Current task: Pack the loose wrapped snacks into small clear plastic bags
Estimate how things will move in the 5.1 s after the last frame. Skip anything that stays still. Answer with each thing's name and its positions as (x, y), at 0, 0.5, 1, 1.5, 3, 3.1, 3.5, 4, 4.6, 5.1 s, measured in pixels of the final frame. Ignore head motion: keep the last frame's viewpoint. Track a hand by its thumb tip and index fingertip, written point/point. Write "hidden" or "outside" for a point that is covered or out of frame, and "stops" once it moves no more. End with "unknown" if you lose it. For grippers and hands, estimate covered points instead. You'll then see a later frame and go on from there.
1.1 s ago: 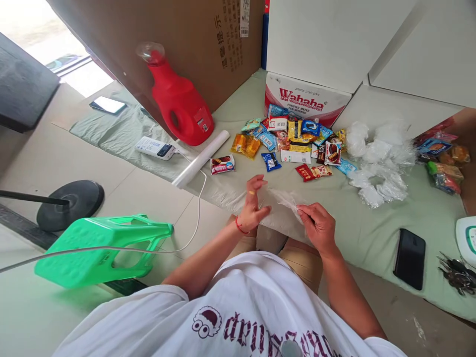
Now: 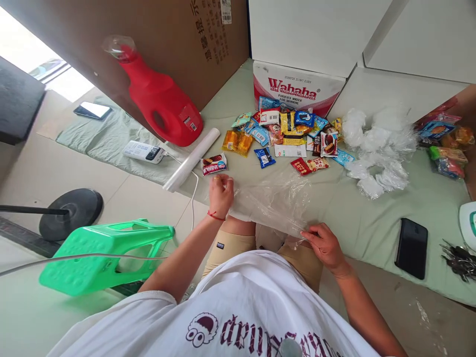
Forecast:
clear plastic bag: (274, 204) (291, 204) (290, 201) (293, 204) (289, 202) stops
pink-red snack packet: (275, 134) (275, 134) (275, 134) (275, 134) (273, 131) (276, 125) (304, 169) (285, 196) (296, 183) (281, 193)
left hand: (232, 177)/(229, 179) (277, 177)/(271, 182) (296, 154)/(293, 151) (281, 191)/(281, 183) (268, 195)/(268, 178) stops
right hand: (307, 236)/(298, 236) (312, 191)/(315, 191) (328, 216)/(331, 220) (314, 216)/(309, 206) (274, 133)/(274, 129) (282, 120)/(284, 120) (304, 164)/(313, 167) (280, 180)/(280, 176) (302, 182)/(298, 179) (281, 197)/(277, 186)

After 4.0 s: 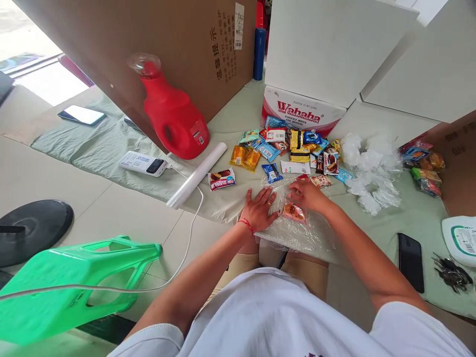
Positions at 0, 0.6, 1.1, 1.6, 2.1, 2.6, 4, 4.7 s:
pink-red snack packet: (295, 212) (304, 199) (291, 210) (295, 209) (295, 209) hidden hidden hidden
yellow snack packet with black stripe: (297, 140) (297, 140) (297, 140) (297, 141) (309, 182) (294, 211) (293, 205) (297, 209)
left hand: (279, 213)/(277, 194) (279, 213)/(277, 194) (278, 211)/(277, 193) (277, 209)/(276, 193) (275, 205)/(274, 191) (268, 215)/(275, 201) (308, 233)/(315, 220) (306, 216)/(287, 194)
right hand: (290, 196)/(288, 192) (312, 198)/(306, 195) (291, 213)/(286, 202) (304, 161)/(303, 150) (307, 189)/(307, 171) (297, 220)/(294, 202) (300, 192)/(303, 199) (289, 188)/(301, 198)

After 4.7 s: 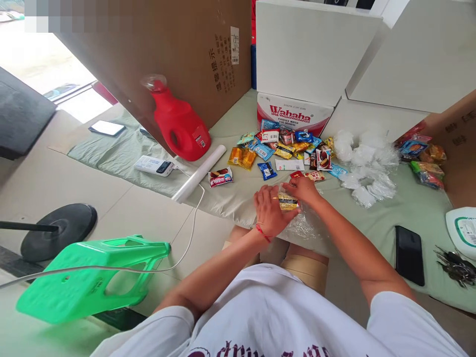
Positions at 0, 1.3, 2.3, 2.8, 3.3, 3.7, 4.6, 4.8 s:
clear plastic bag: (294, 210) (296, 217) (294, 208) (293, 212) (298, 215) (287, 210) (277, 212) (275, 213)
left hand: (296, 207)/(277, 188) (288, 195)/(282, 200) (271, 211)/(274, 213) (271, 197)/(274, 200) (284, 221)/(289, 209) (276, 225)/(271, 215) (254, 198)/(255, 200) (238, 197)/(240, 193)
right hand: (281, 183)/(293, 192) (284, 187)/(296, 193) (301, 216)/(303, 205) (267, 236)/(263, 234) (258, 245)/(252, 241) (299, 208)/(295, 195) (285, 214)/(281, 199) (285, 215)/(280, 201)

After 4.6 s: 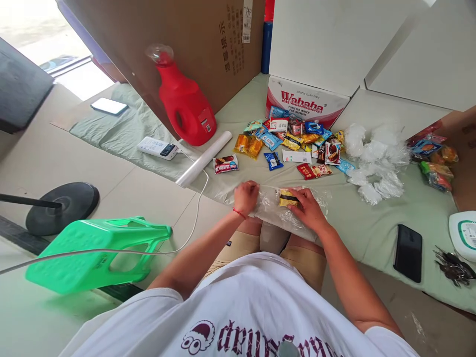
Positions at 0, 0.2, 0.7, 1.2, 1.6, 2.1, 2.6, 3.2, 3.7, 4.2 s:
clear plastic bag: (281, 203) (279, 204) (291, 201) (292, 198) (286, 191) (282, 191) (287, 191) (284, 191) (295, 193) (292, 187)
yellow snack packet with black stripe: (289, 198) (285, 198) (287, 194) (291, 191) (285, 190) (283, 190) (285, 190) (284, 191) (291, 193) (292, 187)
left hand: (258, 187)/(260, 190) (243, 185)/(245, 182) (281, 208)/(284, 205) (284, 199)/(288, 202) (273, 200)/(282, 182) (261, 181)/(257, 183) (270, 186)/(267, 187) (279, 179)/(279, 185) (285, 188)/(286, 183) (291, 194)/(292, 189)
right hand: (290, 206)/(287, 190) (289, 206)/(285, 192) (293, 224)/(291, 210) (301, 207)/(294, 206) (290, 180)/(289, 182) (290, 181)/(289, 184) (305, 175)/(302, 176) (280, 193)/(277, 182) (310, 193)/(312, 191) (296, 195)/(292, 193)

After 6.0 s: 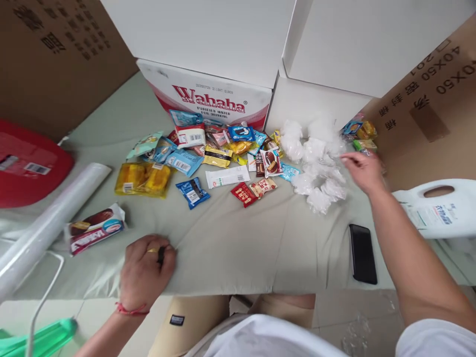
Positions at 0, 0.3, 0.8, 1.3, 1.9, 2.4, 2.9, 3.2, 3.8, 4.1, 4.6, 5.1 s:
clear plastic bag: hidden hidden (323, 191) (248, 247) (208, 272) (205, 279) (217, 279) (222, 282) (212, 279) (210, 288) (220, 277) (223, 290)
small crumpled clear plastic bag: hidden hidden hidden (253, 214) (253, 208) (300, 184) stops
left hand: (169, 246)/(170, 246) (167, 251)/(171, 250) (162, 254)/(168, 255) (243, 264)/(234, 238) (191, 262)/(190, 267) (178, 274)/(180, 271) (169, 283)/(179, 279) (210, 289)/(199, 285) (179, 292)/(187, 287) (195, 303)/(197, 289) (161, 265)/(160, 269) (180, 270)/(179, 268)

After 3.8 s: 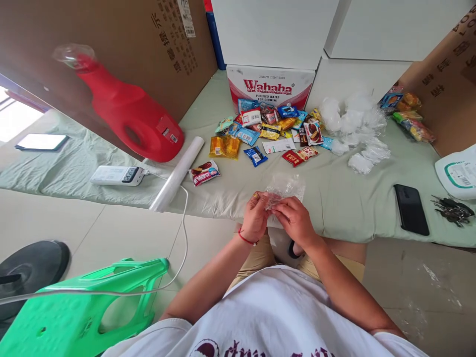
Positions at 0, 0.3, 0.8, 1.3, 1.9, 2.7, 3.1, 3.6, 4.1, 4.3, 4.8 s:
clear plastic bag: (284, 193) (282, 201) (286, 198) (291, 204) (286, 207) (293, 216) (295, 214) (293, 204) (286, 176) (287, 183) (282, 195)
left hand: (268, 192)/(267, 199) (277, 201)/(273, 202) (249, 186)/(246, 192) (263, 186)/(260, 188) (263, 179)/(258, 180) (289, 185)/(284, 193) (300, 186)/(291, 193) (285, 183)/(277, 186) (255, 169)/(248, 174) (250, 175)/(244, 181) (242, 190)/(237, 193)
right hand: (276, 210)/(272, 208) (279, 204)/(278, 205) (308, 237)/(310, 239) (304, 187)/(302, 183) (294, 192)/(294, 191) (297, 183)/(297, 187) (297, 182)/(296, 184) (297, 178)/(296, 181) (317, 172)/(319, 178) (318, 185)/(321, 184) (306, 164)/(309, 168)

